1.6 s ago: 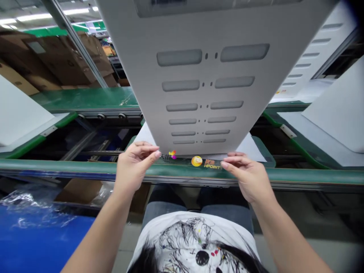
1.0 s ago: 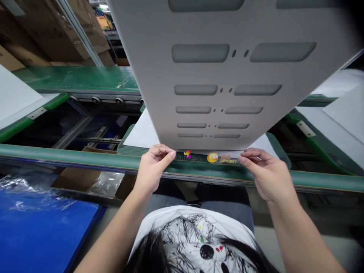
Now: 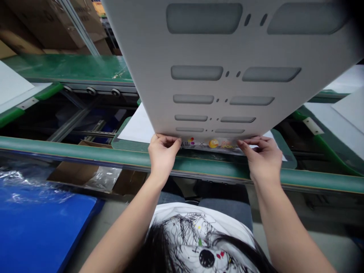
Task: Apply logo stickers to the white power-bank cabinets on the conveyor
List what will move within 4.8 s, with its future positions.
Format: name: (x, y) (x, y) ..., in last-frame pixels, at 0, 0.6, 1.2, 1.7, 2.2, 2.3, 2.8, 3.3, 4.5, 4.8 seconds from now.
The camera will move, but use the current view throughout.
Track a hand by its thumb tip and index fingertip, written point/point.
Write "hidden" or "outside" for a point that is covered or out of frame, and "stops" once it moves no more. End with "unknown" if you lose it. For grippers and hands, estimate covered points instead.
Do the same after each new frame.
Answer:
colorful logo sticker: (209, 144) (207, 143) (207, 141) (207, 141) (206, 140) (206, 141) (206, 140) (202, 140) stops
right hand: (238, 141)/(241, 142) (237, 140)/(241, 140) (238, 139)/(240, 139) (238, 139)/(239, 139) (237, 139)/(239, 138) (237, 139)/(240, 138) (237, 138)/(240, 139) (200, 162)/(214, 162) (173, 168)/(183, 161) (198, 157)/(205, 155)

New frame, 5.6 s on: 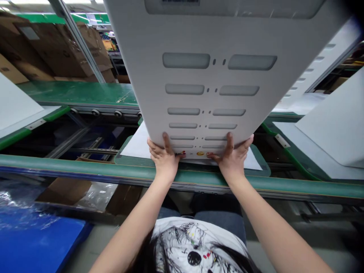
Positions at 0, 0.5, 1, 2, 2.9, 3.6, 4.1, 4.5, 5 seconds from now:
left hand: (182, 154)/(161, 136) (182, 153)/(161, 131) (185, 152)/(162, 129) (151, 156)/(147, 144) (164, 160)/(168, 153) (144, 161)/(149, 154) (164, 159)/(169, 152) (170, 152)/(171, 154) (172, 155)/(172, 158)
right hand: (212, 153)/(230, 133) (206, 153)/(235, 132) (198, 151)/(224, 131) (214, 160)/(197, 156) (181, 171)/(175, 161) (156, 180)/(151, 179) (184, 168)/(181, 166) (183, 162)/(182, 162) (175, 152)/(176, 160)

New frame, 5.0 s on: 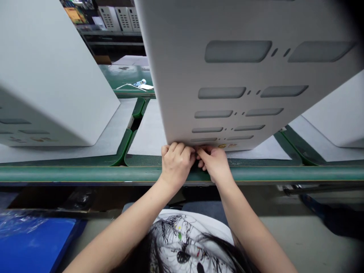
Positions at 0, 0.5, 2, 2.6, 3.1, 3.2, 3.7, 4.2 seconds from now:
clear transfer film strip: hidden hidden (227, 159) (260, 178) (270, 186) (274, 198) (241, 189) (125, 189)
left hand: (192, 151)/(191, 154) (182, 160)/(184, 162) (225, 172)/(226, 158) (257, 190)/(261, 174) (262, 205)/(279, 196) (259, 206)/(283, 201) (227, 201)/(217, 193) (120, 188)/(90, 182)
right hand: (195, 147)/(195, 155) (198, 150)/(196, 155) (236, 163)/(236, 168) (270, 182)/(271, 190) (285, 201)/(288, 214) (290, 211)/(294, 224) (282, 189)/(259, 178) (129, 218)/(145, 194)

